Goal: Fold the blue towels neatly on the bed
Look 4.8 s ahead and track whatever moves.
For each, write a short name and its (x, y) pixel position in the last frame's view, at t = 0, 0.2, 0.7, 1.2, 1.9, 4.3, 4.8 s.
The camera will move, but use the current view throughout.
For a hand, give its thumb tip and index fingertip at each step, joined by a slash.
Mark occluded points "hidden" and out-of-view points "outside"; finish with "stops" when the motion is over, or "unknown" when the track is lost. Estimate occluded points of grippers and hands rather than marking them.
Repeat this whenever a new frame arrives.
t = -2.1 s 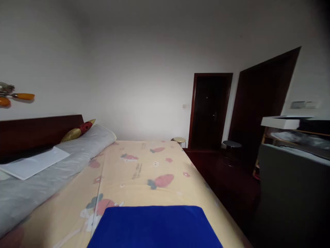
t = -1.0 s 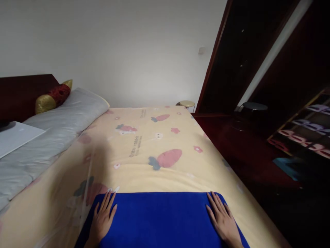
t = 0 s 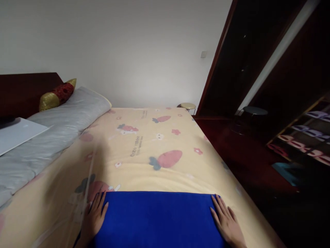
blue towel: (160, 224) (159, 229) outside outside (160, 241) (162, 244) outside
left hand: (106, 205)/(105, 192) (107, 203)/(106, 191) (145, 238)/(149, 221) outside/(93, 235) (157, 218)/(160, 204) (156, 192)/(157, 192) (154, 187)/(156, 188)
right hand: (213, 211)/(213, 197) (212, 209)/(213, 197) (170, 245)/(170, 225) outside/(220, 234) (158, 222)/(153, 206) unknown

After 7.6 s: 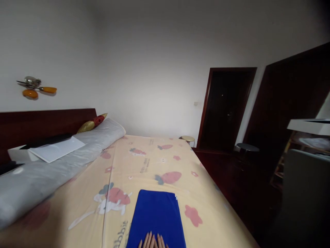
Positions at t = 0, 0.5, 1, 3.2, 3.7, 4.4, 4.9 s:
blue towel: (157, 219) (157, 217) (157, 214) (156, 233) (157, 229) (158, 232) (157, 233)

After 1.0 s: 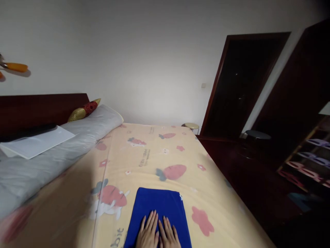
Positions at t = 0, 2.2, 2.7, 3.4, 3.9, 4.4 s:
blue towel: (158, 217) (158, 242) (158, 239) (160, 245) (158, 245) (159, 241)
left hand: (158, 233)/(160, 218) outside outside outside outside outside
right hand: (161, 235)/(157, 219) outside unknown

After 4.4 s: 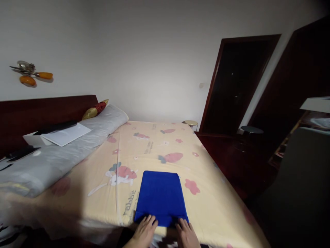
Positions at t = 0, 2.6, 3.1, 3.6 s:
left hand: (149, 230)/(157, 220) (147, 232)/(154, 217) (141, 218)/(147, 214) (138, 215)/(142, 207)

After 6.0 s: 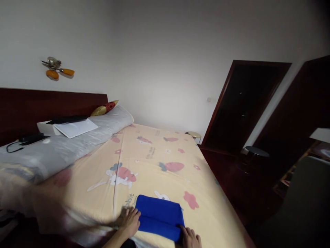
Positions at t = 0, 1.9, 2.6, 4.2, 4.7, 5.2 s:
blue towel: (159, 218) (159, 222) (159, 220) (159, 222) (158, 221) (160, 229)
left hand: (137, 221)/(141, 216) (140, 225)/(145, 217) (151, 244)/(162, 227) (139, 227)/(150, 218) (137, 231)/(148, 217) (137, 222)/(143, 216)

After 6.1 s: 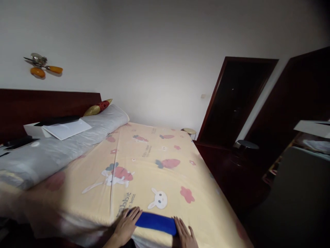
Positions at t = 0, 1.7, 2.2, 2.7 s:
left hand: (132, 227)/(144, 211) (130, 222)/(141, 214) (131, 221)/(140, 215) (153, 231)/(158, 215)

